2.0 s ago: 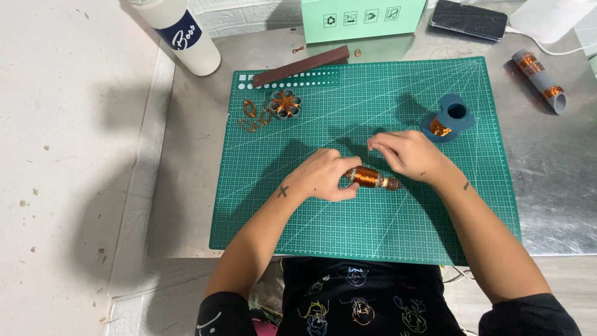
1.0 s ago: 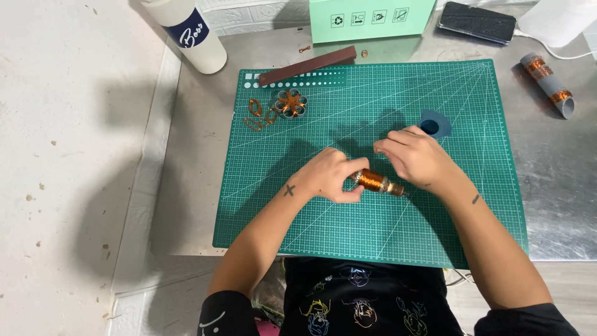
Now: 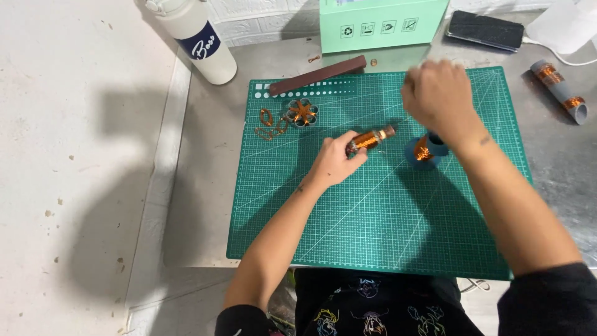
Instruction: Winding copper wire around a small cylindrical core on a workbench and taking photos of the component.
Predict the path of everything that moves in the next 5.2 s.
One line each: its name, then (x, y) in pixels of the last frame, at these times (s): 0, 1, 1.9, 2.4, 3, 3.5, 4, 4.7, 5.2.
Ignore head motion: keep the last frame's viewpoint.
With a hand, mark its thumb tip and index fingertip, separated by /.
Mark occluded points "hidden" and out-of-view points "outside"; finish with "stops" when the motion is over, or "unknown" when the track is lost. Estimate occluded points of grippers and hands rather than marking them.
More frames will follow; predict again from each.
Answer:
copper-wound cylindrical core: (368, 141) (377, 152) (357, 127) (355, 125) (332, 111) (275, 97) (230, 99) (361, 123) (379, 153)
blue spool of copper wire: (426, 149) (426, 149) (427, 148) (426, 145) (430, 141) (434, 133) (457, 137) (487, 124) (487, 124)
left hand: (365, 152)/(364, 145) (372, 163)/(369, 154) (355, 137)/(355, 134) (353, 134)/(353, 133) (331, 124)/(331, 119) (275, 106)/(278, 112) (233, 106)/(238, 108) (356, 136)/(357, 130) (378, 167)/(370, 148)
right hand: (411, 86)/(414, 89) outside (430, 140)/(439, 132) (430, 145)/(436, 142) (435, 146)/(443, 144) (437, 143)/(446, 132) (438, 135)/(461, 157) (388, 160)/(388, 124) (392, 164)/(388, 164)

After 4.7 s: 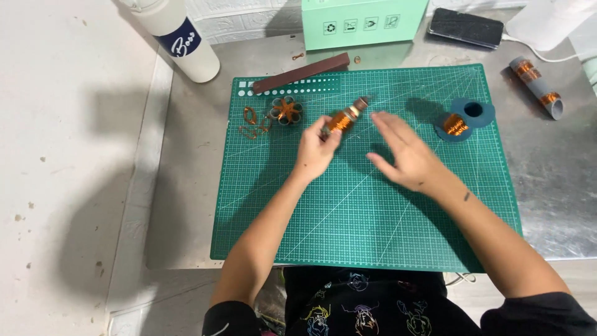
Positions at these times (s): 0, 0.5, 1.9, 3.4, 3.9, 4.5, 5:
copper-wound cylindrical core: (343, 119) (361, 149) (372, 159) (375, 183) (359, 141) (364, 149) (365, 151)
blue spool of copper wire: (464, 119) (464, 119) (464, 119) (428, 141) (405, 155) stops
left hand: (339, 132)/(340, 126) (361, 162)/(353, 144) (364, 174)/(360, 152) (364, 195)/(372, 170) (357, 155)/(357, 144) (360, 161)/(361, 151) (361, 163)/(360, 153)
right hand: (369, 156)/(369, 120) (374, 160)/(371, 160) (370, 164)/(375, 167) (380, 156)/(381, 158) (397, 128)/(390, 123) outside outside

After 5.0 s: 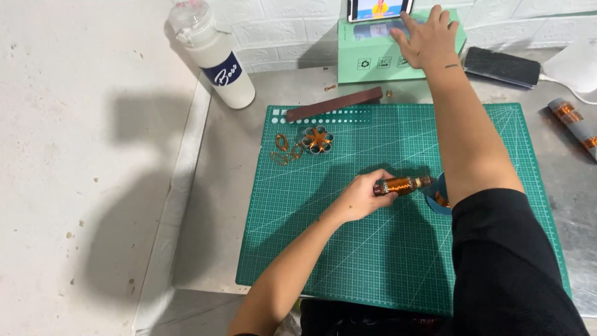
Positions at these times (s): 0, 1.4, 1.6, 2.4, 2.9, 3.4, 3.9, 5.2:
copper-wound cylindrical core: (400, 186) (399, 187) (400, 188) (401, 187) (401, 187) (402, 187) (388, 170) (290, 122)
blue spool of copper wire: (441, 195) (441, 195) (441, 195) (441, 195) (441, 195) (441, 195) (441, 195) (504, 168)
left hand: (395, 197)/(394, 187) (396, 199)/(396, 189) (396, 199)/(395, 188) (396, 198)/(396, 189) (396, 199)/(396, 188) (397, 198)/(396, 189) (386, 182)/(383, 174) (291, 134)/(292, 128)
right hand: (393, 28)/(405, 9) (393, 28)/(407, 13) (392, 29)/(407, 17) (395, 27)/(407, 17) (394, 26)/(406, 17) (396, 25)/(407, 14) (455, 116)/(455, 126) (480, 171)/(512, 166)

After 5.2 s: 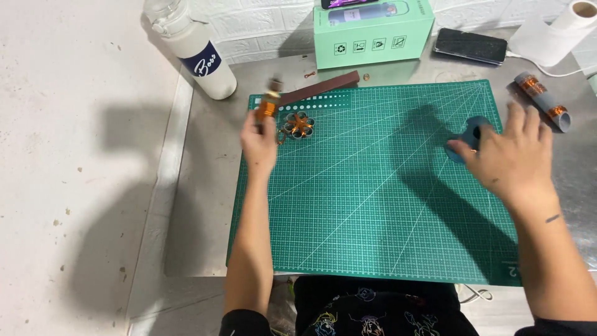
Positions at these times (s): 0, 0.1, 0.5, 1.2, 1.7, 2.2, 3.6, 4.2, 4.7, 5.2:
copper-wound cylindrical core: (268, 107) (302, 119) (349, 142) (386, 191) (361, 167) (361, 153) (371, 176) (361, 155) (372, 187) (349, 153)
blue spool of copper wire: (469, 139) (470, 140) (475, 142) (475, 142) (475, 142) (475, 142) (436, 146) (417, 152) (414, 153) (396, 145)
left hand: (270, 118)/(271, 113) (303, 128)/(304, 120) (346, 156)/(346, 144) (375, 203)/(375, 179) (357, 180)/(358, 160) (357, 170)/(355, 149) (364, 185)/(369, 168) (361, 168)/(355, 156) (363, 194)/(364, 185) (350, 162)/(359, 153)
right hand: (447, 142)/(477, 137) (419, 160)/(443, 121) (363, 175)/(353, 170) (390, 164)/(385, 168) (385, 170)/(374, 173) (372, 179)/(359, 179) (392, 166)/(393, 170) (375, 174)/(377, 176) (376, 174)/(377, 175) (370, 176)/(366, 160)

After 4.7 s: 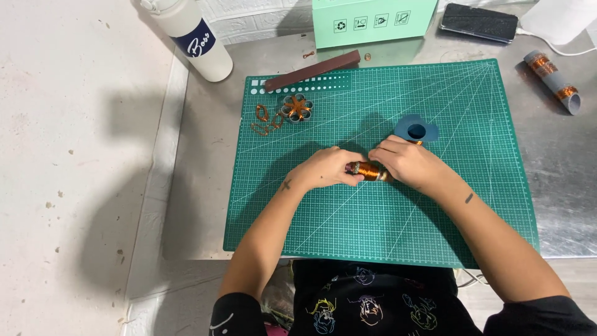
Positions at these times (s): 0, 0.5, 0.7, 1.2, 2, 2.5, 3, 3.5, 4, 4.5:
copper-wound cylindrical core: (369, 172) (347, 136) (342, 126) (351, 135) (352, 139) (352, 140) (336, 120) (320, 111) (258, 57) (166, 65)
blue spool of copper wire: (414, 136) (396, 127) (391, 129) (391, 129) (391, 129) (391, 129) (391, 129) (397, 127) (422, 143) (468, 136)
left hand: (360, 179)/(362, 169) (347, 146)/(358, 136) (344, 135)/(345, 133) (356, 145)/(345, 133) (352, 154)/(342, 137) (358, 151)/(344, 138) (346, 128)/(338, 118) (329, 117)/(323, 106) (268, 61)/(258, 49) (183, 64)/(181, 60)
right hand: (374, 157)/(375, 159) (368, 160)/(364, 143) (360, 170)/(359, 144) (363, 173)/(360, 147) (363, 173)/(359, 161) (362, 174)/(358, 163) (371, 163)/(366, 159) (388, 132)/(400, 128) (399, 155)/(421, 160) (447, 131)/(476, 154)

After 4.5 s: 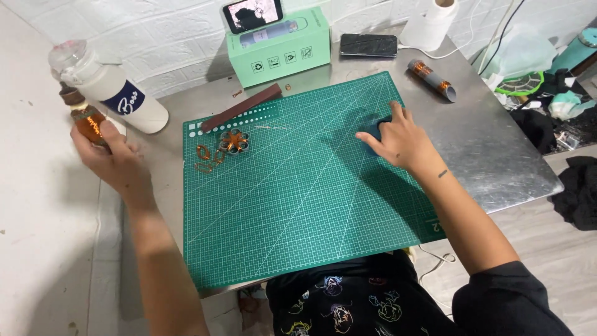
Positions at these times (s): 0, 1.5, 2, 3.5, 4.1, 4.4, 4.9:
copper-wound cylindrical core: (90, 125) (314, 180) (304, 172) (299, 158) (300, 163) stops
smartphone with lit screen: (253, 13) (253, 13) (253, 13) (257, 10) (279, 114) (297, 133) (291, 138)
left hand: (108, 122)/(105, 118) (318, 191)/(312, 175) (305, 180)/(303, 172) (304, 171)/(298, 158) (276, 130)/(245, 101) (298, 161)/(266, 117) (274, 142)/(260, 124)
right hand: (360, 134)/(391, 148) (313, 163)/(305, 164) (312, 159)/(309, 165) outside (325, 107)/(312, 86) (326, 133)/(327, 114) (328, 134)/(317, 122)

